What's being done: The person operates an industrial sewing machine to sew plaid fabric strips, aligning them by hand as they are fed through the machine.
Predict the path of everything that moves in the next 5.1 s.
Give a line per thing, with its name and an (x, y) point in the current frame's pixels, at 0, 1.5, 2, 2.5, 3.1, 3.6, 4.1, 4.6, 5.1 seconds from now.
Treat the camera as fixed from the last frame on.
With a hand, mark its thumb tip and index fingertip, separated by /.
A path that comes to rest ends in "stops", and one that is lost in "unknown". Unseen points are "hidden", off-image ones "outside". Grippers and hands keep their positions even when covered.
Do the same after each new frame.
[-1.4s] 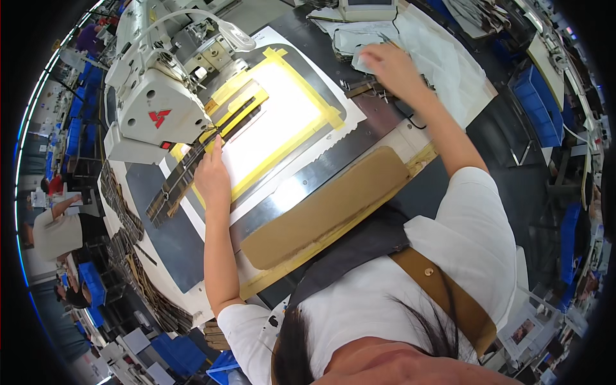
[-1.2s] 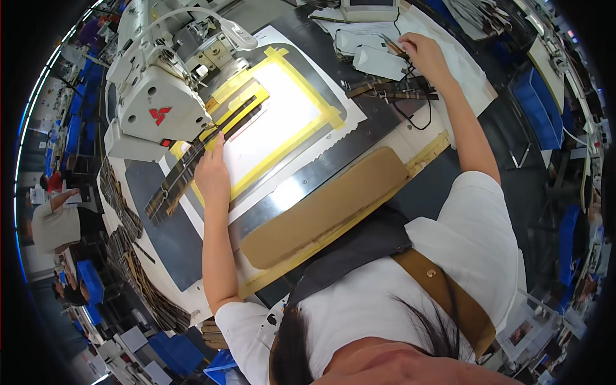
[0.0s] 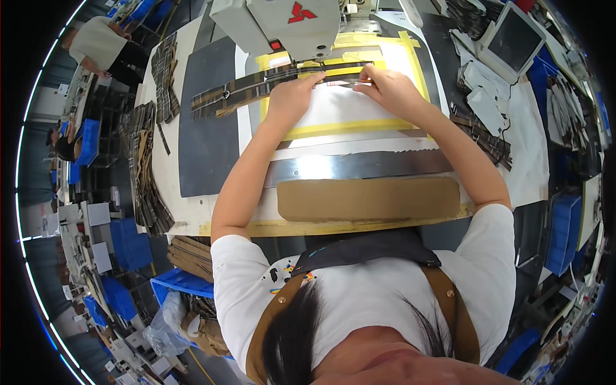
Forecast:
orange thread snips: (351, 84) (345, 81) (339, 79) stops
left hand: (311, 85)/(324, 75) (306, 91)/(317, 81) (318, 80)/(316, 75) (324, 80)/(317, 80) (320, 79)/(315, 80) (319, 79)/(313, 80) (318, 81)/(316, 79) stops
right hand: (359, 88)/(370, 80) (353, 83)/(361, 75) (342, 86)/(350, 79) stops

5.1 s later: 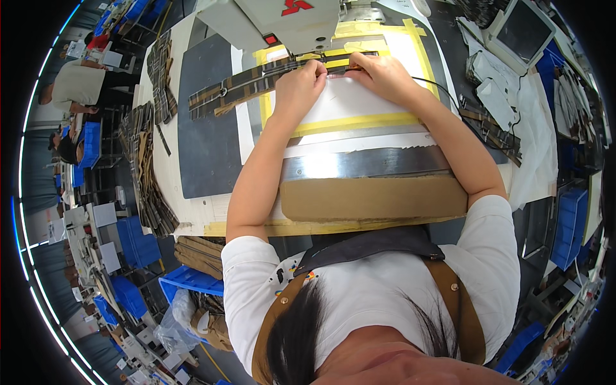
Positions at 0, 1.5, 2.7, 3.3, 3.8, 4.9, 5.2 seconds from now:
orange thread snips: (345, 72) (421, 48) (436, 56) stops
left hand: (326, 74)/(322, 71) (316, 56)/(297, 53) (350, 101)/(343, 69) (350, 101)/(344, 72) (362, 110)/(363, 76) (366, 116)/(368, 76) (366, 122)/(369, 80)
right hand: (349, 75)/(356, 66) (419, 51)/(427, 42) (380, 79)/(361, 66) (395, 75)/(380, 68) (393, 80)/(376, 69) (402, 73)/(392, 65) (399, 78)/(389, 66)

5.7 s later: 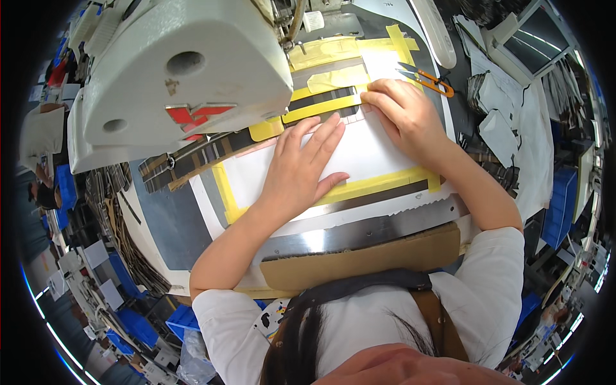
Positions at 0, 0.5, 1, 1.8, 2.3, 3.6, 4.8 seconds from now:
yellow slotted template flap: (322, 98) (324, 78) (324, 90) (322, 98) stops
left hand: (342, 176)/(344, 126) (341, 174)/(343, 126) (341, 174)/(344, 126) (343, 178)/(347, 126) (344, 177)/(346, 126) (348, 159)/(346, 113) (341, 146)/(338, 110)
right hand: (380, 112)/(368, 94) (385, 88)/(372, 73) (384, 95)/(367, 79) (381, 109)/(372, 95) (380, 108)/(372, 95) (387, 116)/(377, 98) (539, 133)/(542, 130)

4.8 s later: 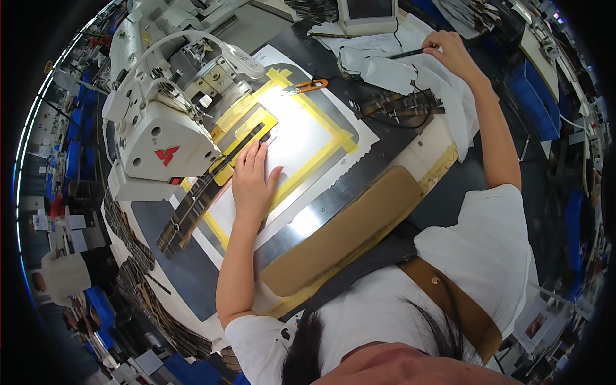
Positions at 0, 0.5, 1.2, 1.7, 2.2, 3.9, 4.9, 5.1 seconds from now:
short dark fabric strip: (416, 52) (357, 78) (262, 167) (249, 199) (264, 204) (398, 64) stops
silver metal D-ring: hidden hidden hidden hidden hidden hidden (258, 198) (217, 210)
left hand: (280, 167)/(264, 144) (278, 167)/(261, 145) (250, 188)/(240, 179) (246, 192)/(249, 188) (240, 209)/(245, 203) outside (255, 200)/(264, 198) (217, 214)/(221, 215)
right hand: (427, 51)/(428, 47) (375, 61)/(373, 65) (274, 150)/(261, 140) (266, 190)/(251, 171) (277, 195)/(282, 197) (461, 68)/(457, 59) (263, 207)/(217, 168) (249, 211)/(221, 199)

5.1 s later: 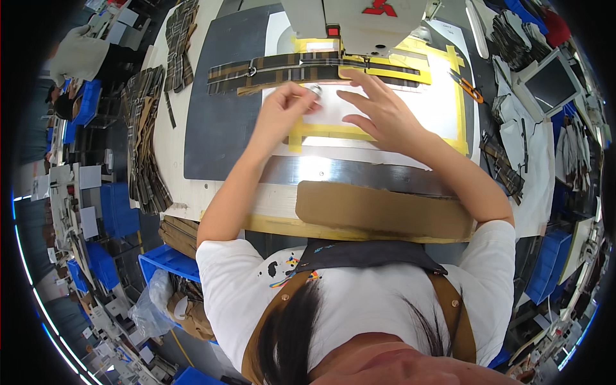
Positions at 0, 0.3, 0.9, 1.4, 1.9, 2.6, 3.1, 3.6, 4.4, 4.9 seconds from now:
silver metal D-ring: (315, 91) (280, 63) (298, 59) (296, 73) (289, 76) (292, 75) (294, 73) (307, 59) (312, 59) (335, 60)
narrow plaid strap: (320, 62) (320, 62) (308, 57) (304, 62) (303, 65) (304, 66) (300, 64) (306, 57) (307, 56) (319, 56)
left hand: (314, 94)/(312, 98) (280, 62)/(280, 67) (288, 52)/(296, 48) (292, 69)/(288, 63) (295, 77)/(287, 67) (291, 82)/(293, 68) (294, 70)/(291, 69) (291, 50)/(294, 46) (304, 58)/(303, 44) (307, 55)/(310, 44)
right hand: (349, 120)/(339, 88) (311, 102)/(316, 72) (311, 106)/(320, 61) stops

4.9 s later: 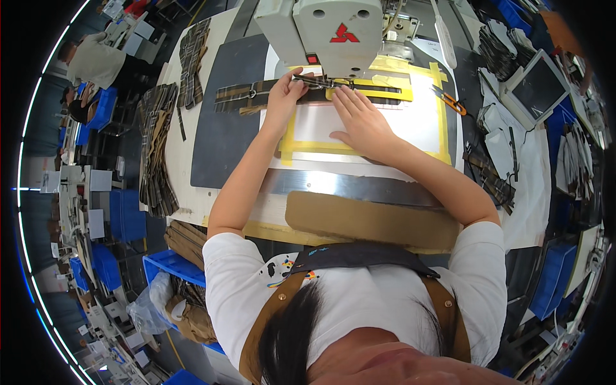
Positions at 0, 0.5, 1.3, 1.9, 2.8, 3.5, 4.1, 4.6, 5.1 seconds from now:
silver metal D-ring: (326, 83) (338, 84) (347, 86) stops
narrow plaid strap: (310, 80) (327, 88) (364, 86) (367, 85) stops
left hand: (301, 79)/(305, 68) (317, 95)/(323, 86) (357, 125)/(358, 96) (361, 125)/(359, 95) (360, 122)/(358, 95) (364, 122)/(367, 100) (365, 121)/(363, 96) (368, 123)/(366, 104) (366, 123)/(367, 102)
right hand: (332, 135)/(337, 96) (343, 127)/(344, 93) (374, 93)/(369, 88) (384, 85)/(373, 83) (409, 118)/(394, 103) (405, 117)/(385, 100) (356, 108)/(345, 99) (379, 106)/(362, 84) (380, 104)/(360, 86)

